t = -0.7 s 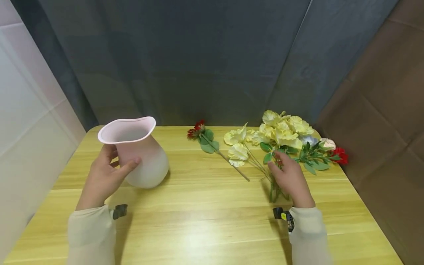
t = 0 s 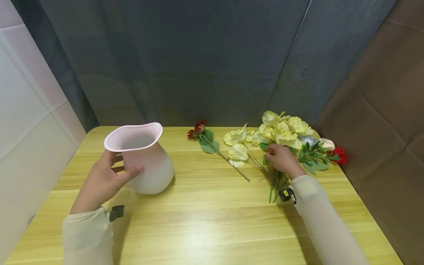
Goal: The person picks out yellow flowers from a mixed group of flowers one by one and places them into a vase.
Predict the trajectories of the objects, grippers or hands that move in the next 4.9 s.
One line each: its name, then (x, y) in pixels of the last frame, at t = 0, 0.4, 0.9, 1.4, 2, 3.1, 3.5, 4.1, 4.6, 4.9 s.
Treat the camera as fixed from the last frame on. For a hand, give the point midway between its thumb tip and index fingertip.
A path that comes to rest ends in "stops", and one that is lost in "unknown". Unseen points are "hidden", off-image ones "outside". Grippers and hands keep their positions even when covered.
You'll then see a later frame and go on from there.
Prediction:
pink and white vase: (144, 159) (149, 161) (161, 164) stops
yellow flower: (237, 137) (236, 137) (239, 131) (248, 91) (304, 91) (329, 112) (298, 99) (246, 110) (228, 108) (228, 108)
left hand: (129, 154) (136, 157) (147, 158) stops
right hand: (255, 152) (245, 157) (245, 153) (245, 133) (247, 131) (245, 128) (223, 127) (184, 133) (180, 148) (201, 151)

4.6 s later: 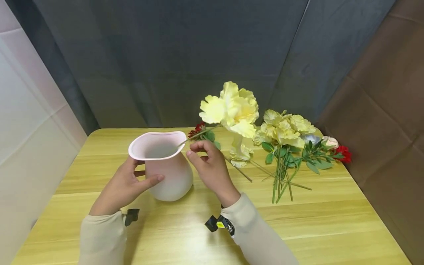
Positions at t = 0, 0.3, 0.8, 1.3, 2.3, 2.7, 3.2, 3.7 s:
yellow flower: (241, 153) (241, 153) (241, 153) (240, 152) (232, 138) (268, 108) (323, 120) (332, 135)
right hand: (181, 149) (202, 152) (250, 152) (249, 166) (236, 152) (242, 141) (265, 132) (268, 132)

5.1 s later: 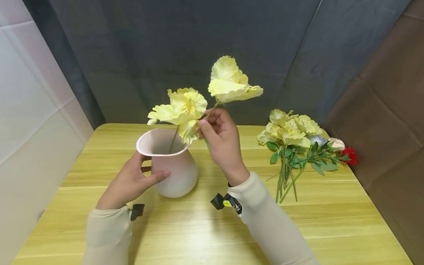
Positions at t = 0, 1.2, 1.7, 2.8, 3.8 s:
yellow flower: (232, 81) (207, 130) stops
yellow flower: (291, 132) (291, 132) (291, 132) (289, 124) (297, 110)
right hand: (193, 118) (242, 147) (279, 150) (275, 140) (267, 129)

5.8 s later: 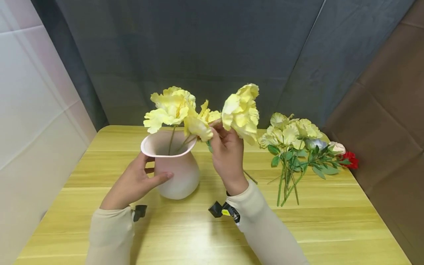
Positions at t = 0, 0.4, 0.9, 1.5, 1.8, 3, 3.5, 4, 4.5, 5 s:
yellow flower: (242, 113) (215, 111) (215, 124) stops
yellow flower: (307, 128) (307, 128) (307, 128) (307, 128) (307, 128) (308, 128) (307, 114) (304, 108) (300, 102) (314, 96)
right hand: (201, 128) (185, 134) (188, 139) (248, 139) (282, 139) (292, 141) (292, 130) (284, 130) (276, 130) (280, 126)

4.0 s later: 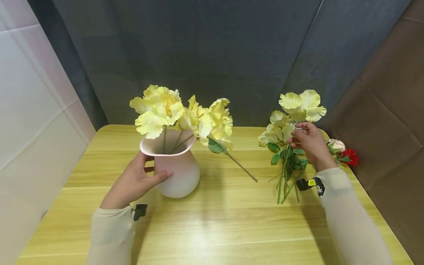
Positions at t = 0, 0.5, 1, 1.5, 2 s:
yellow flower: (303, 105) (299, 99) (313, 93) (337, 103) (344, 111)

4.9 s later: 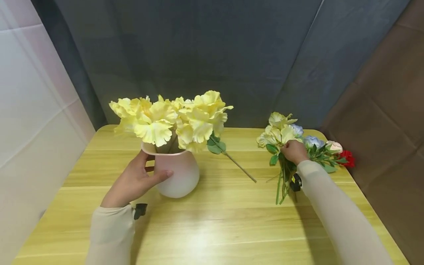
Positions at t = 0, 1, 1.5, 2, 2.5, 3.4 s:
yellow flower: (280, 120) (282, 116) (283, 107) (286, 89) (286, 87) (376, 123)
right hand: (274, 150) (275, 143) (276, 137) (262, 131) (256, 139) (286, 144)

